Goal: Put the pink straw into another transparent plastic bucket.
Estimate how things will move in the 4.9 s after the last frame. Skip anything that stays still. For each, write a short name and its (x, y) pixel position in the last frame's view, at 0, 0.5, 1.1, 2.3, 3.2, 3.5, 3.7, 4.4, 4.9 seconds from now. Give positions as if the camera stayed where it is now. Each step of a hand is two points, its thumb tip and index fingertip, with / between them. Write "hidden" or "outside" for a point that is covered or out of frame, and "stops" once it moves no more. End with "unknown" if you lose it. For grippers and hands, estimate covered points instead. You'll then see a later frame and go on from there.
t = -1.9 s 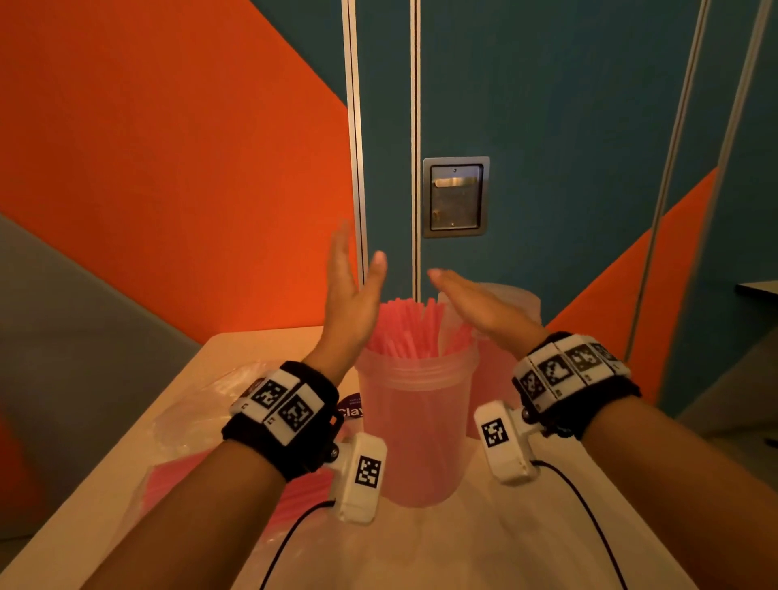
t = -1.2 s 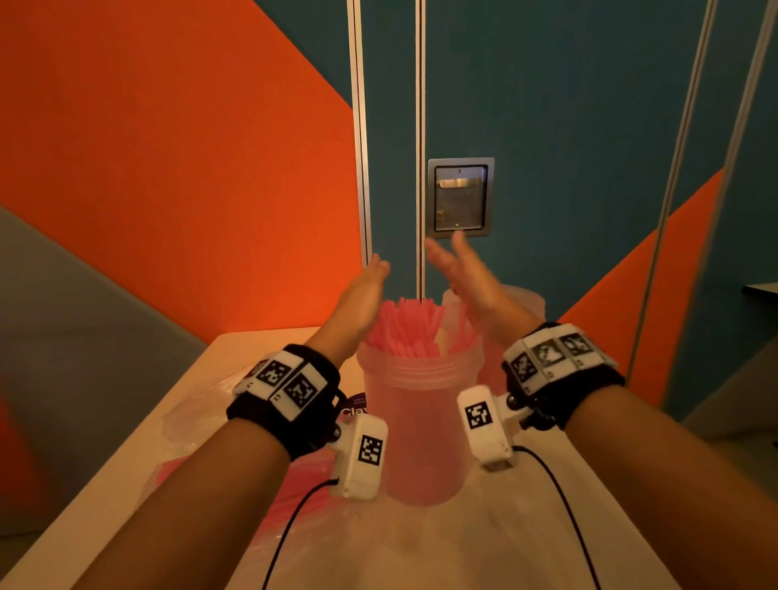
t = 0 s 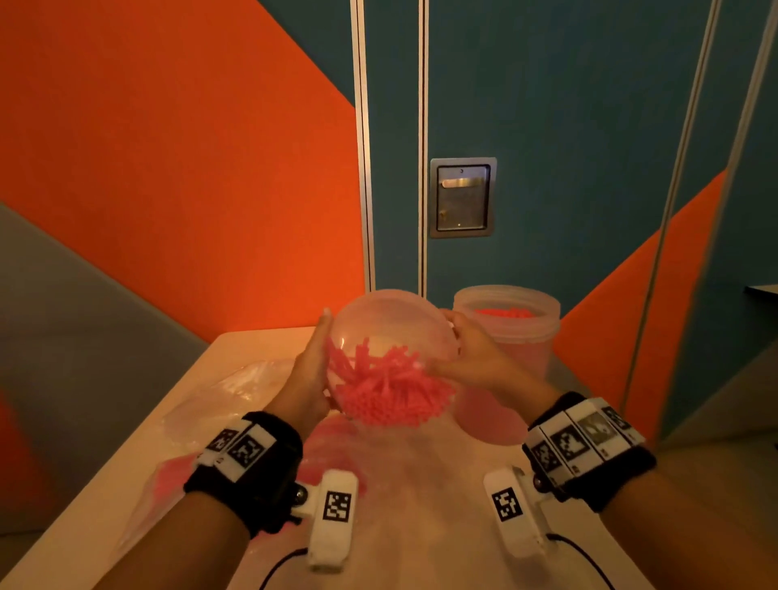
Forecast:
open transparent plastic bucket of pink straws: (391, 359) (401, 366) (414, 368) (426, 364) (404, 397) (411, 412) (413, 416) (406, 413) (414, 418)
left hand: (330, 307)/(359, 333) (355, 329)/(376, 346) (366, 324)/(394, 349) (367, 317)/(397, 348) (366, 309)/(367, 339) (356, 321)/(371, 360) (335, 330)/(346, 352) (370, 337)/(345, 317) (249, 475)/(252, 485)
right hand: (406, 363)/(427, 314) (377, 370)/(376, 363) (384, 312)/(380, 323) (405, 344)/(398, 351) (427, 386)/(407, 335) (422, 375)/(405, 332) (384, 375)/(385, 308) (423, 364)/(406, 336) (302, 492)/(291, 508)

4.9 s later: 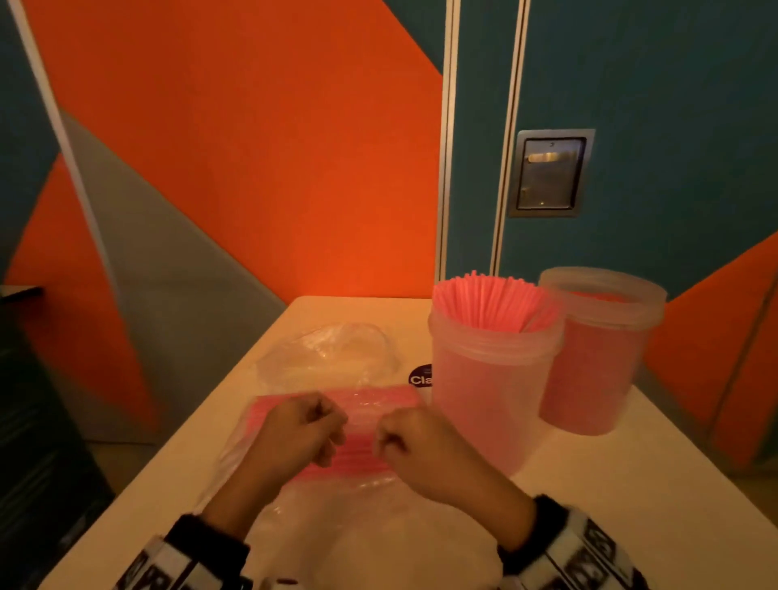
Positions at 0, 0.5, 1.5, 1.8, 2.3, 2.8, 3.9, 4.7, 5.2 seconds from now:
clear plastic bag of pink straws: (331, 444) (317, 457) (326, 464) (321, 460) (308, 465) (308, 457) (321, 456) stops
bundle of pink straws: hidden hidden (304, 457) (304, 438) (440, 363) (457, 438) (435, 409) (518, 420) (501, 425)
left hand: (337, 418)/(339, 427) (309, 455)/(318, 423) (271, 413)/(300, 414) (233, 385)/(281, 410) (334, 451)/(347, 436) (362, 466)/(369, 441) (400, 367)/(393, 346) (559, 404)/(521, 358) (545, 391)/(534, 384)
right hand: (385, 441)/(374, 453) (354, 449)/(353, 449) (336, 475)/(325, 465) (335, 464)/(319, 445) (396, 377)/(401, 374) (419, 427)/(424, 416) (403, 395)/(398, 392) (503, 406)/(494, 382) (482, 435)/(487, 386)

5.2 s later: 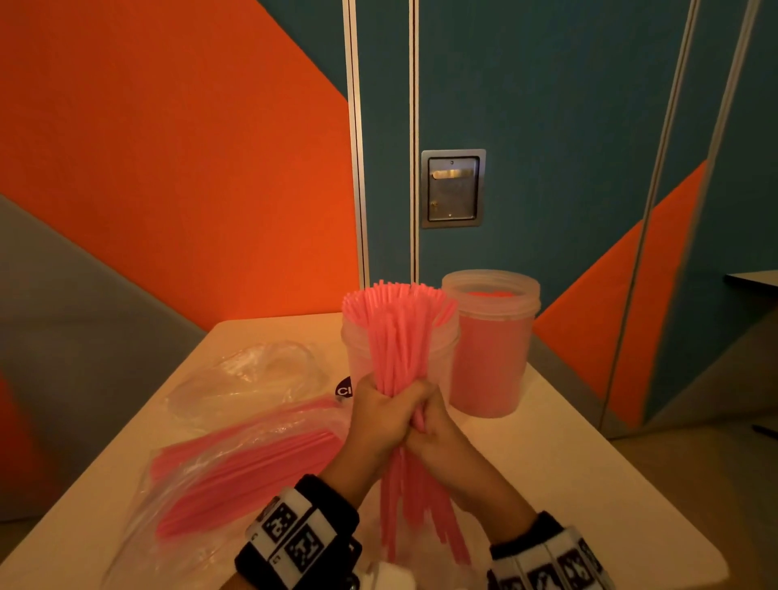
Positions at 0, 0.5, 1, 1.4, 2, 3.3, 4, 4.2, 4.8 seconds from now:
bundle of pink straws: (405, 416) (401, 391) (405, 424) (398, 430) (413, 435) (411, 275) hidden hidden hidden
left hand: (437, 379)/(430, 375) (437, 375)/(419, 362) (448, 426)/(430, 392) (435, 436)/(427, 412) (444, 440)/(437, 429) (449, 294)/(422, 264) (390, 341)/(387, 300) (382, 342)/(386, 309) (383, 342)/(395, 342)
right hand: (388, 428)/(392, 382) (373, 440)/(375, 410) (376, 487)/(378, 439) (379, 504)/(373, 450) (363, 350)/(364, 330) (377, 211)/(383, 212) (378, 270)/(384, 233) (416, 260)/(425, 214) (367, 287)/(361, 266)

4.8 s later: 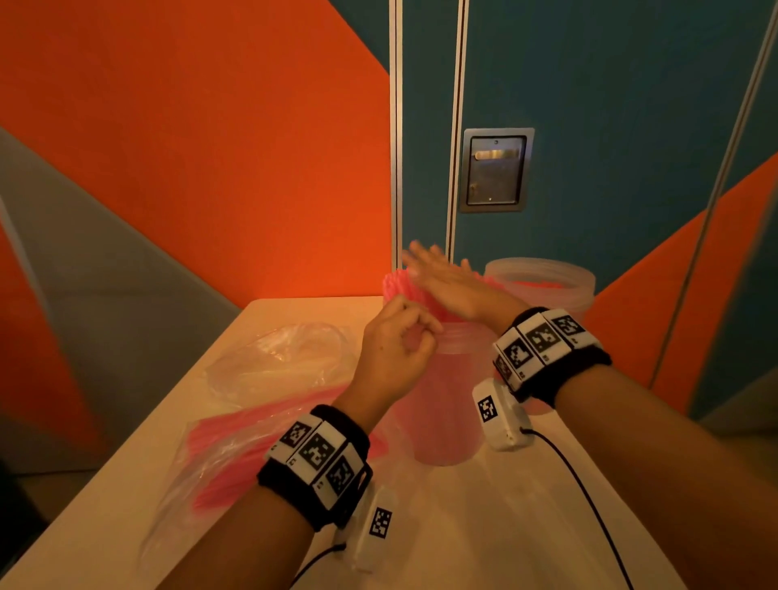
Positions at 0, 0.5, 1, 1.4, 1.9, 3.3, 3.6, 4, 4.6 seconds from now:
clear plastic bag of pink straws: (253, 456) (253, 456) (280, 464) (276, 469) (272, 463) (261, 472) (276, 460) (273, 453) (277, 450)
bundle of pink straws: hidden hidden hidden hidden (255, 470) (431, 392) (438, 461) (416, 486) (413, 478)
left hand: (427, 331)/(440, 331) (398, 326)/(407, 322) (301, 457)/(316, 452) (271, 508)/(270, 472) (237, 496)/(246, 473) (309, 461)/(315, 457) (330, 451)/(338, 423) (333, 444)/(337, 433) (330, 440)/(342, 433)
right hand: (409, 271)/(403, 249) (425, 238)/(431, 213) (315, 450)/(314, 458) (313, 462)/(312, 465) (267, 473)/(259, 451) (386, 397)/(395, 385) (395, 439)/(395, 431) (374, 463)/(376, 445) (377, 451)/(380, 435)

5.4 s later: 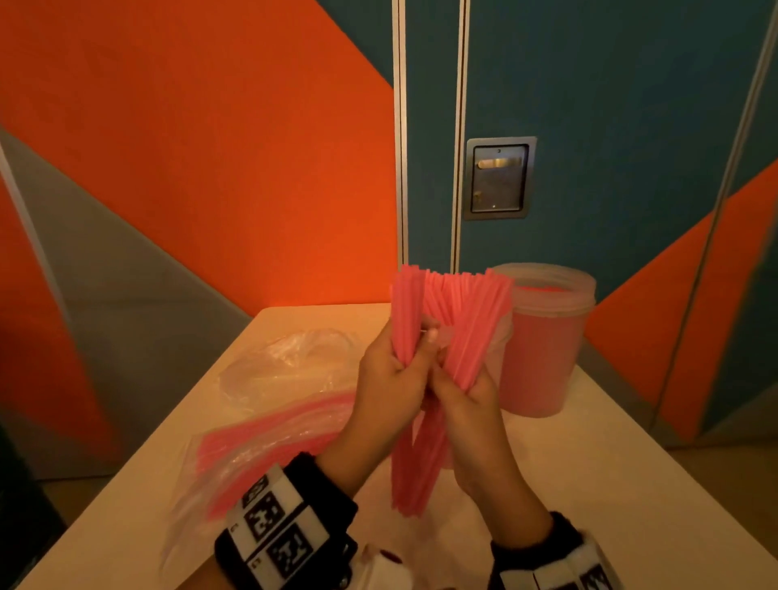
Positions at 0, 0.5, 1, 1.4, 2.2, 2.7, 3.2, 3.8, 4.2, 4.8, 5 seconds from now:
bundle of pink straws: (438, 389) (468, 416) (457, 427) (479, 432) (469, 421) (468, 418) (477, 436) (494, 140) (467, 277) hidden hidden
left hand: (433, 330)/(439, 325) (490, 363)/(480, 351) (501, 383)/(478, 362) (510, 372)/(507, 359) (495, 406)/(487, 393) (498, 412)/(488, 396) (507, 414)/(498, 401) (530, 148)/(520, 108) (510, 296)/(461, 229) (464, 329)/(448, 278) (451, 325)/(435, 281)
right hand: (426, 354)/(423, 330) (463, 390)/(459, 371) (452, 389)/(445, 373) (457, 418)/(460, 367) (449, 446)/(445, 432) (487, 316)/(494, 266) (441, 327)/(453, 330) outside/(468, 5) (444, 233)/(448, 238) (470, 229)/(453, 206) (437, 281)/(425, 268)

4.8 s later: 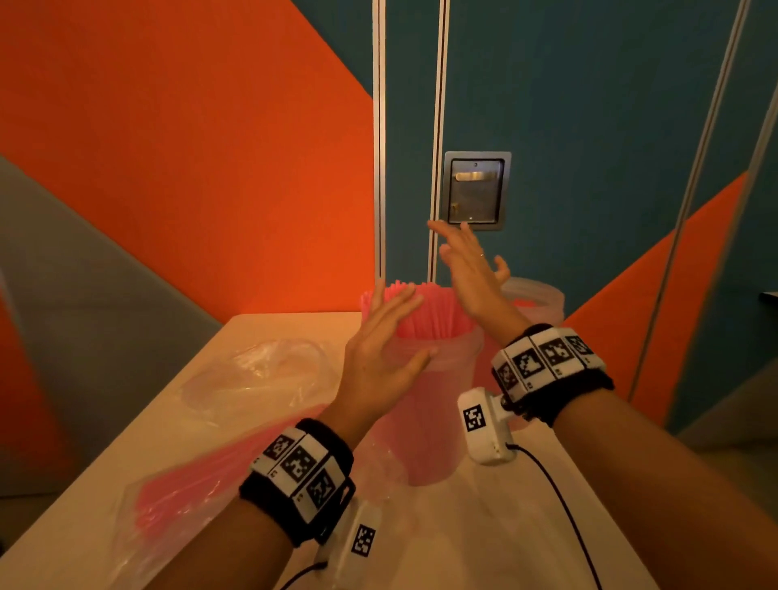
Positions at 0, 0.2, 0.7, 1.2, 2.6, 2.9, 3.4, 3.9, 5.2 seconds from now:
clear plastic bag of pink straws: (219, 484) (219, 484) (219, 484) (238, 495) (234, 468) (229, 469) (228, 471) (231, 467) (259, 463)
small bundle of pink straws: hidden hidden hidden hidden hidden (226, 460) (230, 472) (249, 441) (339, 421)
left hand: (433, 344)/(417, 292) (419, 340)/(405, 295) (313, 434)/(332, 439) (235, 509)/(261, 470) (177, 487)/(206, 453) (175, 479)/(211, 436) (171, 475)/(204, 439) (165, 481)/(198, 443) (280, 457)/(293, 435)
right hand: (441, 242)/(425, 219) (408, 294)/(396, 280) (346, 347)/(339, 359) (310, 493)/(293, 497) (252, 454)/(250, 463) (243, 441)/(247, 457) (256, 470)/(260, 473) (262, 458)/(255, 453) (348, 449)/(338, 413)

